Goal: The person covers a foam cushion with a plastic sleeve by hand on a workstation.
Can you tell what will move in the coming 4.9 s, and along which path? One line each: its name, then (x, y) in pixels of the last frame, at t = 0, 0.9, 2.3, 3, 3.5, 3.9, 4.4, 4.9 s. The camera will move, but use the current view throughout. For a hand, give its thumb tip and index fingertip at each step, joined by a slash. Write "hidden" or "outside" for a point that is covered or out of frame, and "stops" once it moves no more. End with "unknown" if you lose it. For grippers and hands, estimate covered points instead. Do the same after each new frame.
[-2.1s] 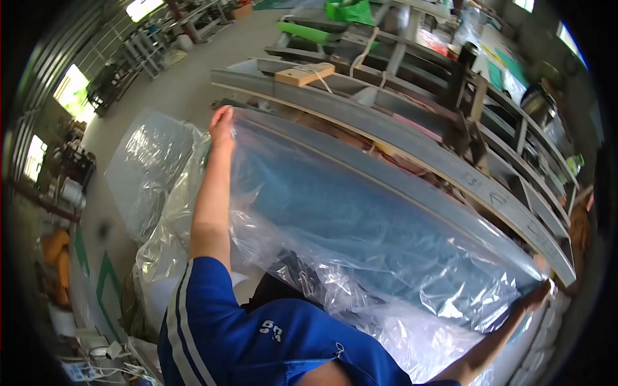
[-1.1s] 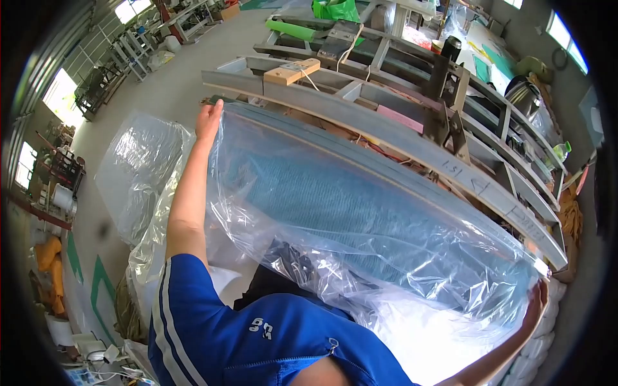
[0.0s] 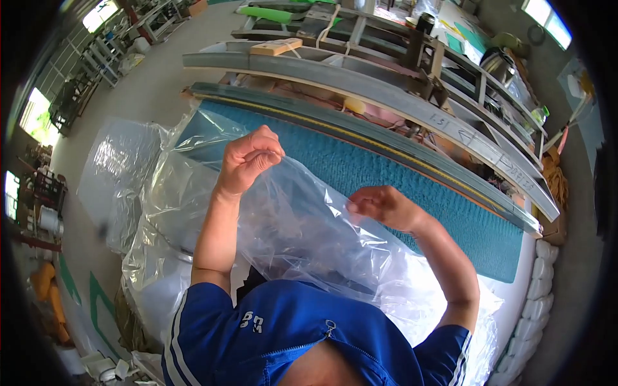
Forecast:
clear plastic sleeve: (314, 236) (370, 230) (418, 253) (412, 248) (411, 236) (397, 250) (402, 262) (408, 267)
left hand: (278, 156)/(277, 150) (217, 136)/(206, 133) (312, 273)/(309, 271) (334, 275)/(344, 263) (314, 236)/(318, 228) (227, 148)/(211, 136) (287, 255)/(290, 257) (315, 264)/(326, 259)
right hand: (360, 206)/(355, 200) (474, 234)/(474, 233) (503, 231)/(498, 233) (499, 223)/(500, 220) (503, 220)/(504, 216) (516, 233)/(516, 231) (514, 238)/(513, 237) (513, 238)/(513, 239)

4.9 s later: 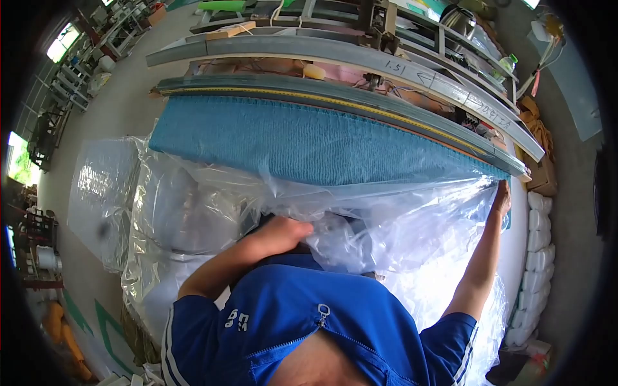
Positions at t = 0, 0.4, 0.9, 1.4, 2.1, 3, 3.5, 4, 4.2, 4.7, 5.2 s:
clear plastic sleeve: (396, 222) (338, 188) (295, 206) (281, 175) (293, 187) (316, 188) (390, 169) (347, 163) (314, 154) (301, 141) (308, 149)
left hand: (298, 230)/(308, 222) (196, 183)/(196, 181) (117, 195)/(117, 189) (141, 108)/(132, 111) (189, 121)/(181, 121) (169, 117)/(172, 110) (118, 90)/(122, 87) (165, 89)/(165, 89) (167, 86)/(168, 85) (170, 79)/(167, 85) (167, 82)/(166, 89)
right hand: (501, 182)/(501, 183) (504, 187)/(507, 187) (503, 182)/(507, 182) (502, 186)/(505, 185) (514, 214)/(516, 213) (519, 229)/(520, 224) (550, 181)/(546, 178) (514, 173)/(516, 169) (510, 166)/(512, 162) (512, 161)/(515, 166) (512, 163)/(516, 167)

